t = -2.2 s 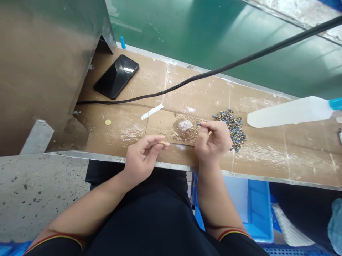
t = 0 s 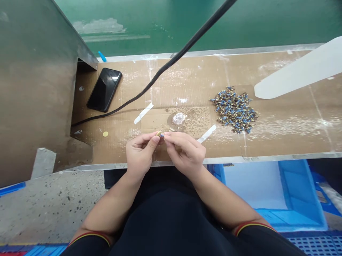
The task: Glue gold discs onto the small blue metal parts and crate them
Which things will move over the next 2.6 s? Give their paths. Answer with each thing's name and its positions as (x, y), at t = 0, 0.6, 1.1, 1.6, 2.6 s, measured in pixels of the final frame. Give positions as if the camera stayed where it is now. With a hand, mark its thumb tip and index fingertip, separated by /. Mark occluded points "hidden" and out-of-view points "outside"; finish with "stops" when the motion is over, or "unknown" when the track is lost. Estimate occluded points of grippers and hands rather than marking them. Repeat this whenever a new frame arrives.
small blue metal part: (162, 135) (162, 133) (164, 143) (204, 153) (238, 162)
left hand: (160, 136)/(158, 133) (159, 139)/(160, 133) (160, 139)/(163, 139) (176, 191)/(183, 195) (156, 254)/outside
right hand: (168, 140)/(163, 140) (169, 138)/(163, 138) (166, 147)/(165, 144) (231, 155)/(228, 152) (240, 164)/(236, 165)

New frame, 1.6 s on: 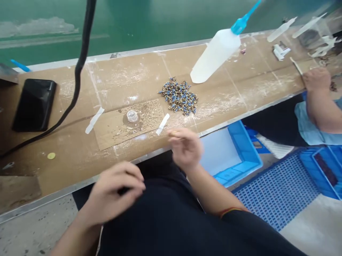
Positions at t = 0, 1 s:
small blue metal part: (166, 143) (202, 141)
left hand: (140, 187)/(144, 189) outside/(163, 245)
right hand: (175, 138)/(173, 136) (204, 143)/(201, 144)

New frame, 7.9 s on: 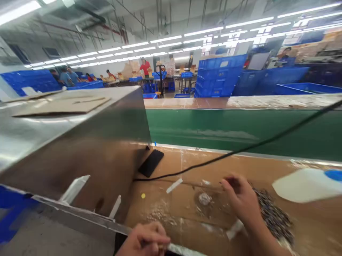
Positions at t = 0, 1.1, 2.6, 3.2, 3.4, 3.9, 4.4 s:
small blue metal part: hidden (214, 202) (214, 203) (214, 200) (217, 197) (210, 213) (207, 216)
gold disc: hidden (191, 203) (190, 205) (189, 204) (188, 202) (198, 210) (197, 211)
left hand: (162, 244)/(173, 241) (191, 203)/(192, 203) (189, 203)/(190, 204) (188, 202)/(189, 205) (187, 199)/(188, 204) (200, 210)/(196, 207) (196, 211)/(198, 209)
right hand: (222, 183)/(225, 183) (220, 204)/(215, 205) (219, 204)/(214, 207) (221, 201)/(216, 204) (224, 200)/(219, 201) (217, 218)/(212, 214) (213, 221)/(209, 217)

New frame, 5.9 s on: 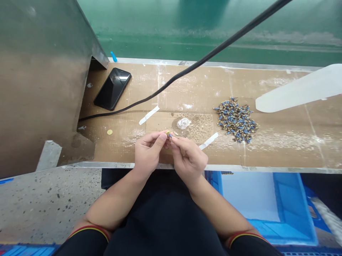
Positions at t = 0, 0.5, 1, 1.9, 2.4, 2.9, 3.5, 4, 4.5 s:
small blue metal part: (170, 137) (170, 136) (170, 136) (173, 139) (172, 142) (239, 157) (245, 169) (234, 169) (242, 172)
gold disc: (168, 132) (168, 132) (168, 133) (171, 135) (171, 139) (239, 152) hidden hidden hidden
left hand: (167, 134)/(169, 133) (167, 135)/(169, 132) (167, 138)/(169, 133) (170, 139)/(172, 136) (169, 140)/(172, 141) (171, 139)/(175, 143) (179, 141)/(182, 144) stops
right hand: (173, 143)/(170, 140) (173, 143)/(169, 140) (174, 143)/(170, 139) (178, 142)/(175, 141) (175, 143)/(175, 142) (240, 160)/(243, 158) (245, 171)/(244, 171) (234, 169)/(235, 172) (247, 171)/(242, 171)

